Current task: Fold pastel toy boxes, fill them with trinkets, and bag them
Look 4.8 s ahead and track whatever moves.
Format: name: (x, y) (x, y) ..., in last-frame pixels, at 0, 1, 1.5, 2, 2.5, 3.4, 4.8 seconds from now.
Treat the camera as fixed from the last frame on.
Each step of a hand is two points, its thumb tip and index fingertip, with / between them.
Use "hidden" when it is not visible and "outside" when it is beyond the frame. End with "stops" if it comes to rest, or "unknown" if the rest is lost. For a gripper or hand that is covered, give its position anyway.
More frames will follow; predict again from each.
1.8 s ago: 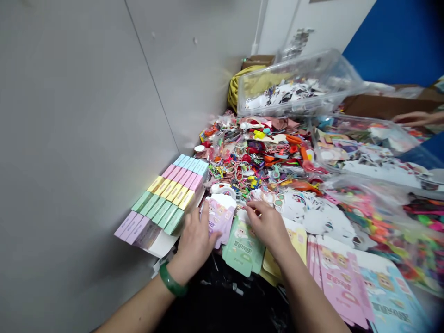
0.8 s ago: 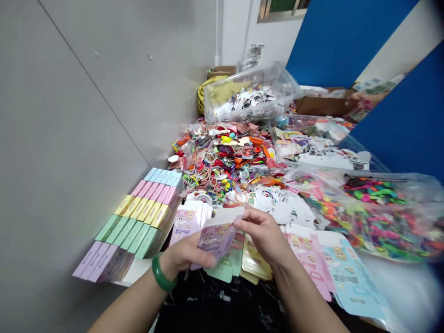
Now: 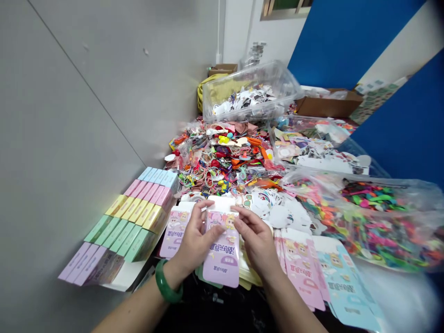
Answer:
purple toy box: (222, 246) (217, 243) (225, 243) (224, 220) (222, 216) (235, 230) (225, 220)
pink printed card: hidden hidden hidden hidden (285, 152) (258, 209) hidden
left hand: (225, 224)/(212, 205) (228, 259)/(235, 241) (210, 214)/(216, 202) (224, 224)/(224, 213) (224, 214)/(225, 205) (230, 239)/(235, 229) (218, 230)/(219, 219)
right hand: (234, 220)/(231, 209) (229, 229)/(224, 226) (237, 213)/(230, 206) (287, 150)/(287, 151) (280, 160)/(295, 152) (282, 207)/(278, 208) (262, 192)/(260, 198)

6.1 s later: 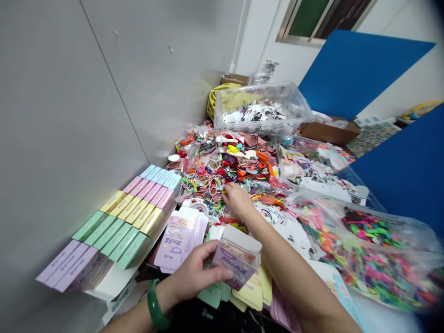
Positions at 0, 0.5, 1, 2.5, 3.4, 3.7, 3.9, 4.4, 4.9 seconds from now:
purple toy box: (234, 260) (223, 252) (222, 247) (219, 240) (228, 266) (231, 267) (231, 262) (236, 270) (218, 257)
yellow plastic trinket: (225, 193) (241, 186) hidden (264, 229) (222, 259) (228, 266) (226, 260) (232, 262) (213, 258)
left hand: (232, 274)/(235, 253) (220, 264)/(224, 243) (223, 259)/(225, 243) (218, 253)/(221, 238) (225, 282)/(226, 254) (231, 283)/(228, 260) (229, 281)/(228, 255) (231, 283)/(231, 259) (221, 272)/(219, 251)
right hand: (225, 193)/(225, 193) (244, 179)/(248, 183) (227, 246)/(221, 238) (268, 232)/(263, 226) (234, 198)/(231, 200) (218, 199)/(216, 200) (219, 198)/(217, 199) (217, 198)/(213, 196) (212, 202)/(207, 200)

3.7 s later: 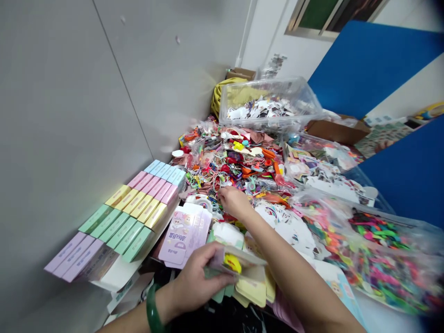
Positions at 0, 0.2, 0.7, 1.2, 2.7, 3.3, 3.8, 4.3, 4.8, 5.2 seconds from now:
purple toy box: (236, 264) (237, 259) (242, 267) (224, 253) (220, 245) (232, 247) (227, 243) (229, 252) (227, 252) (226, 247)
yellow plastic trinket: (232, 263) (231, 256) (238, 259) (218, 254) (221, 245) (232, 247) hidden hidden hidden hidden
left hand: (236, 279)/(233, 257) (235, 278)/(234, 252) (238, 280)/(236, 256) (227, 268)/(225, 247) (225, 251)/(226, 235) (230, 262)/(229, 233) (220, 244)/(226, 234) (225, 254)/(228, 251) (221, 257)/(226, 253) (218, 260)/(221, 238)
right hand: (222, 195)/(220, 197) (223, 195)/(221, 195) (221, 195)/(217, 192) (216, 198)/(211, 196) (233, 259)/(220, 251) (241, 248)/(238, 245) (239, 251)/(236, 243) (237, 260)/(234, 254) (237, 264)/(231, 256) (241, 261)/(234, 249)

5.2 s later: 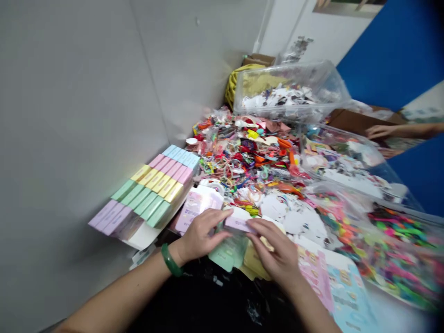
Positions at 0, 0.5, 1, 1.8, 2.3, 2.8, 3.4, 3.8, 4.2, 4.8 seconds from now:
purple toy box: (239, 223) (103, 234) (111, 241) (122, 224) stops
purple toy box: (192, 210) (192, 210) (192, 210) (192, 210) (205, 212) (217, 219) (241, 244) (236, 249) (233, 254) (233, 240)
left hand: (231, 233)/(236, 213) (110, 251)/(103, 238) (114, 249)/(112, 240) (138, 247)/(134, 232) (202, 221)/(190, 194) (213, 243)/(233, 220) (259, 238)/(250, 212) (245, 224)/(243, 220) (245, 227)/(234, 213) (247, 256)/(251, 243)
right hand: (253, 236)/(247, 224) (119, 222)/(105, 222) (121, 230)/(110, 230) (181, 197)/(177, 188) (222, 202)/(221, 201) (237, 210)/(237, 216) (259, 225)/(256, 212) (254, 226)/(252, 218) (251, 226)/(250, 214) (251, 223)/(246, 221)

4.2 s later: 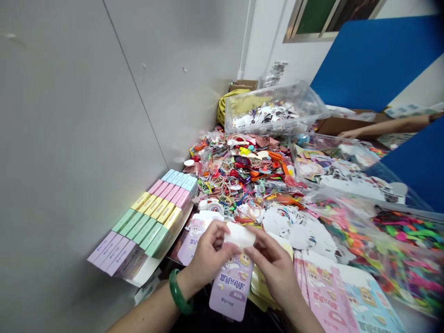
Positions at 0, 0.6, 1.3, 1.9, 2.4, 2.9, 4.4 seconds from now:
purple toy box: (232, 278) (230, 263) (246, 265) hidden hidden (239, 232) (237, 236)
pink printed card: hidden hidden hidden hidden (304, 166) (322, 157) hidden
left hand: (239, 247)/(230, 233) (243, 279)/(248, 265) (234, 232)/(238, 223) unknown
right hand: (247, 245)/(246, 232) (245, 243)/(240, 241) (259, 231)/(250, 220) (282, 201)/(276, 205) (311, 159)/(315, 158) (338, 149)/(340, 152) (313, 220)/(313, 222)

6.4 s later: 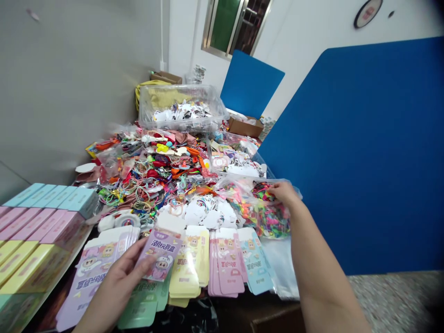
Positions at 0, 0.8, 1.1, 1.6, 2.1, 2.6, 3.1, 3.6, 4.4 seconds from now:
purple toy box: (160, 252) (162, 251) (166, 250) (158, 250) (152, 249) (145, 268) (108, 260) (80, 257) (128, 255)
small neon trinket: hidden (270, 184) (250, 180) (158, 230) hidden hidden hidden hidden hidden
left hand: (155, 249)/(154, 235) (155, 251)/(154, 235) (161, 249)/(162, 234) (151, 255)/(154, 235) (146, 256)/(150, 239) (136, 277)/(142, 260) (100, 267)/(108, 253) (72, 260)/(81, 243) (122, 264)/(124, 245)
right hand: (264, 190)/(268, 192) (270, 186)/(271, 184) (247, 183)/(252, 184) (162, 227)/(161, 230) (156, 223)/(153, 229) (157, 198)/(155, 200) (167, 191)/(166, 191) (151, 207)/(147, 208) (154, 222)/(153, 217)

